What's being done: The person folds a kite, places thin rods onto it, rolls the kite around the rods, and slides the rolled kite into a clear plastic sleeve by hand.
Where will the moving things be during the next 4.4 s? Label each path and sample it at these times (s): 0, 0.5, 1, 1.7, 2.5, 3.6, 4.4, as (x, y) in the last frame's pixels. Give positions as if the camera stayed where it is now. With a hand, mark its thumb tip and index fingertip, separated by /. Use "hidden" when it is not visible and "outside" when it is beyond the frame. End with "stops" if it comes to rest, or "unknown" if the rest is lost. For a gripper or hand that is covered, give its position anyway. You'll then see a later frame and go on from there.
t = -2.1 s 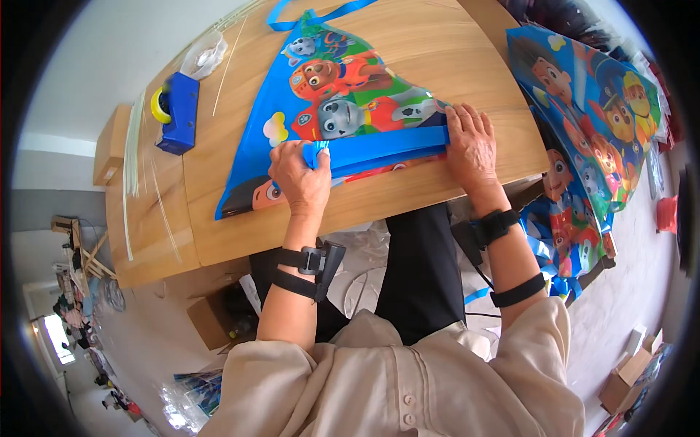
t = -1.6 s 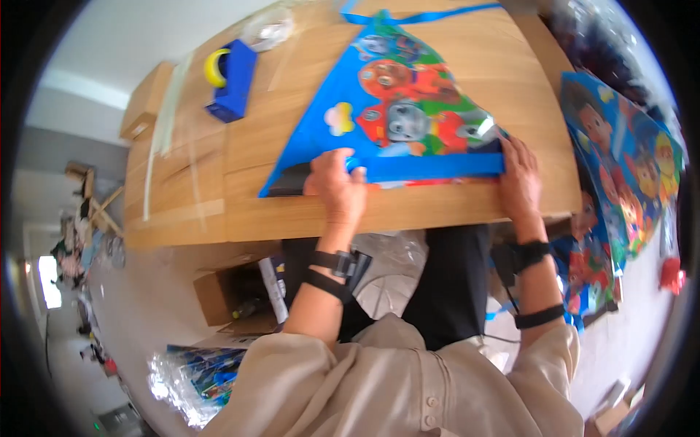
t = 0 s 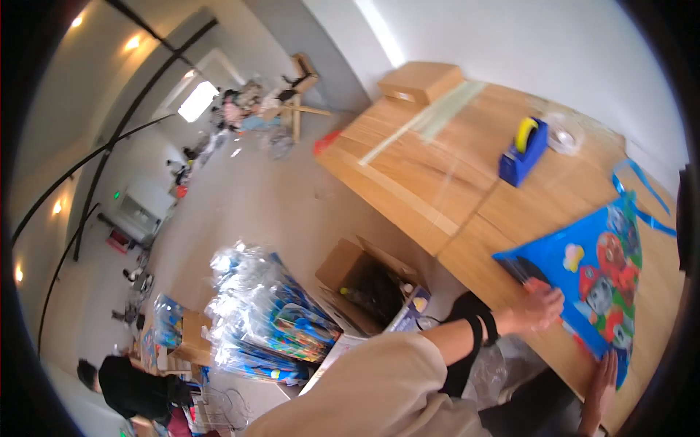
blue cartoon-print kite: (591, 279) (602, 278) (602, 270) (606, 265) (594, 263) hidden (597, 272)
left hand: (550, 319)/(556, 309) (562, 289)/(570, 288) (561, 282)/(566, 283) (570, 291)/(582, 267) (438, 170)/(436, 171) unknown
right hand: (602, 371)/(609, 355) (624, 344)/(624, 345) (621, 336)/(626, 339) (561, 331)/(581, 308) (561, 331)/(578, 308) unknown

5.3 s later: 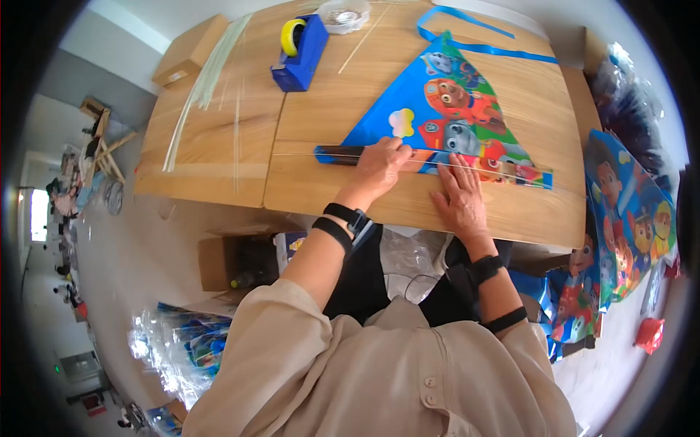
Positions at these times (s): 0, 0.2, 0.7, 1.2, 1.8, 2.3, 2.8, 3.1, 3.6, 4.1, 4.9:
blue cartoon-print kite: (443, 120) (452, 118) (453, 119) (439, 118) (433, 115) (430, 112) (428, 111) (418, 111) (420, 111) (422, 114) (453, 120)
thin pale rod: (416, 162) (440, 164) (442, 162) (419, 155) (429, 165) (416, 159) (410, 157) (404, 157) (405, 155) (419, 156) (455, 164)
left hand: (401, 159)/(404, 157) (402, 158)/(406, 156) (422, 157)/(419, 157) (428, 160)/(421, 161) (420, 155)/(416, 154) (256, 81)/(258, 84) (281, 63)/(277, 68) (287, 62)/(286, 61) (274, 69)/(273, 71) (300, 86)/(296, 95) (430, 148)/(435, 155)
right hand: (437, 192)/(443, 164) (443, 198)/(451, 172) (445, 198)/(455, 170) (445, 191)/(447, 167) (441, 185)/(445, 160) (439, 190)/(443, 161) (430, 184)/(434, 161) (424, 181)/(432, 158) (423, 181)/(432, 156) (425, 181)/(435, 158) (444, 189)/(454, 161)

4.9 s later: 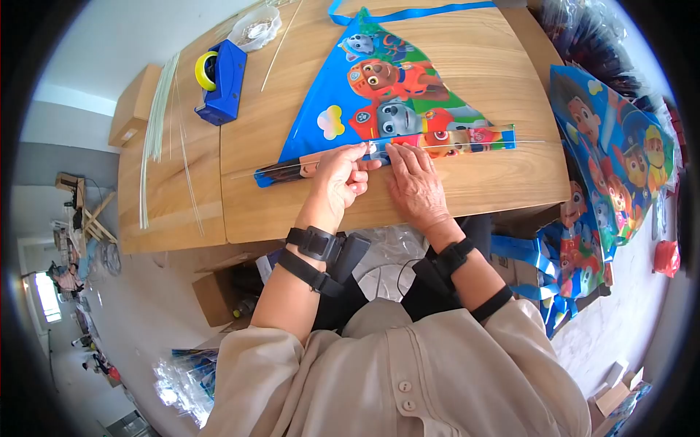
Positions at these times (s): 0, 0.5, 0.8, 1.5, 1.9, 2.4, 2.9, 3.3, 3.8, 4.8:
blue cartoon-print kite: (377, 104) (380, 99) (377, 97) (406, 128) (409, 130) (416, 132) (455, 122) (411, 135) (428, 130) (434, 128)
thin pale rod: (394, 150) (382, 152) (379, 151) (407, 167) (416, 166) (425, 165) (446, 163) (426, 168) stops
left hand: (361, 142)/(370, 147) (338, 135)/(329, 131) (300, 135)/(284, 125) (293, 167)/(309, 148) (294, 168)/(314, 147) (285, 156)/(283, 154) (511, 115)/(507, 113) (274, 174)/(277, 165) (467, 116)/(444, 105) (441, 126)/(429, 126)
right hand: (389, 180)/(391, 147) (385, 178)/(382, 151) (390, 170)/(388, 150) (393, 179)/(396, 175) (427, 153)/(438, 125) (433, 152)/(453, 121) stops

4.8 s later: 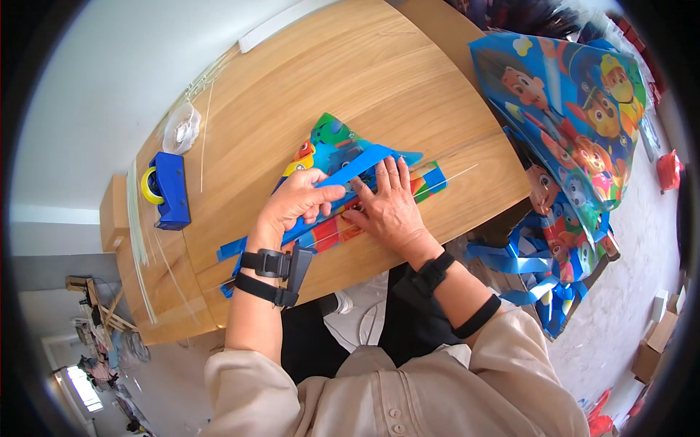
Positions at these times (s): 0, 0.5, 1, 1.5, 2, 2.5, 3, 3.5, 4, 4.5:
blue cartoon-print kite: (337, 191) (331, 197) (308, 200) (310, 198) (317, 195) (311, 204) (309, 197) (308, 190) (301, 185) (254, 175)
thin pale rod: (339, 231) (329, 235) (304, 245) (306, 244) (305, 244) (310, 243) (313, 224) hidden hidden hidden
left hand: (339, 190)/(330, 192) (310, 204)/(304, 206) (272, 229)/(267, 230) (254, 231)/(252, 236) (272, 205)/(274, 221) (277, 225)/(275, 228) (280, 253)/(270, 233) (275, 237)/(269, 226) (265, 211)/(263, 211) (227, 192)/(218, 185)
right hand: (349, 212)/(356, 173) (348, 205)/(364, 160) (310, 239)/(302, 201) (284, 260)/(278, 226) (283, 267)/(276, 232) (334, 234)/(344, 186) (362, 207)/(360, 196) (344, 177)/(351, 169) (323, 153)/(299, 127) (316, 163)/(314, 159)

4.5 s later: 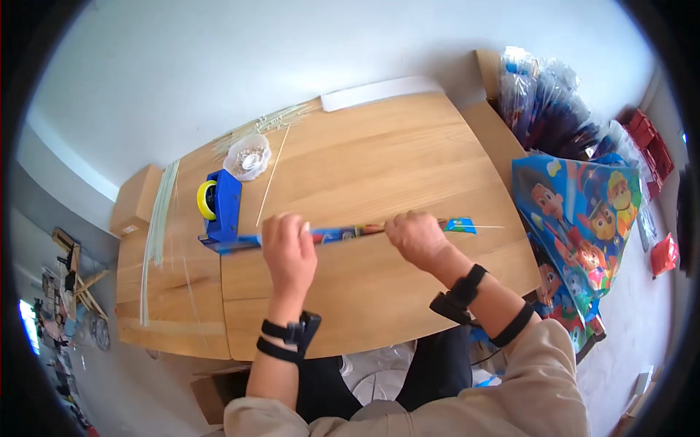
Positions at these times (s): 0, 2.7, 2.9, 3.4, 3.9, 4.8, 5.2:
blue cartoon-print kite: (345, 233) hidden (308, 345) (289, 342) (268, 375) (283, 405) (290, 395)
clear plastic sleeve: hidden hidden (437, 321) (434, 278) (432, 252) (410, 261) (410, 259)

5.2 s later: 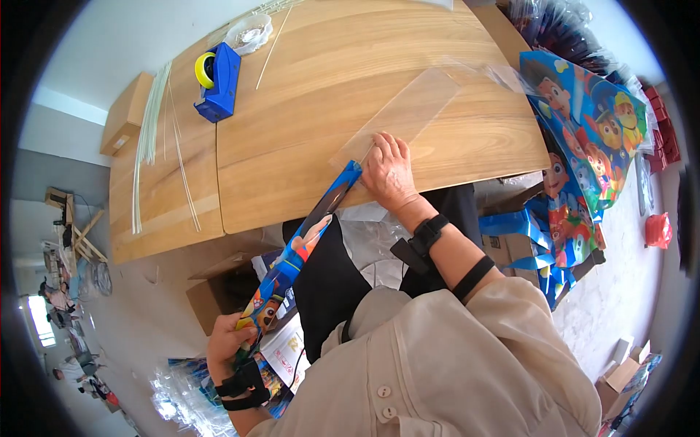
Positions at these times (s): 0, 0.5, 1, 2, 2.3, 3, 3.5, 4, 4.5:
blue cartoon-print kite: (287, 265) (287, 267) (299, 265) (329, 141) (309, 115) (325, 125) (329, 118) (322, 83) (318, 91)
clear plastic sleeve: (421, 101) (440, 90) (430, 99) (317, 91) (302, 79) (324, 114) (326, 108) (324, 90) (321, 102)
left hand: (254, 331)/(255, 330) (256, 332)/(256, 329) (262, 329)/(263, 327) (352, 232)/(359, 225) (335, 234)/(337, 229) (351, 281)/(350, 266) (359, 260)/(351, 249) (353, 199)/(343, 190) (321, 175)/(303, 155)
right hand: (367, 165)/(374, 147) (367, 165)/(373, 149) (347, 198)/(350, 173) (337, 168)/(337, 150) (313, 177)/(312, 158) (337, 196)/(334, 177) (347, 190)/(342, 173) (354, 186)/(351, 168) (358, 177)/(352, 172)

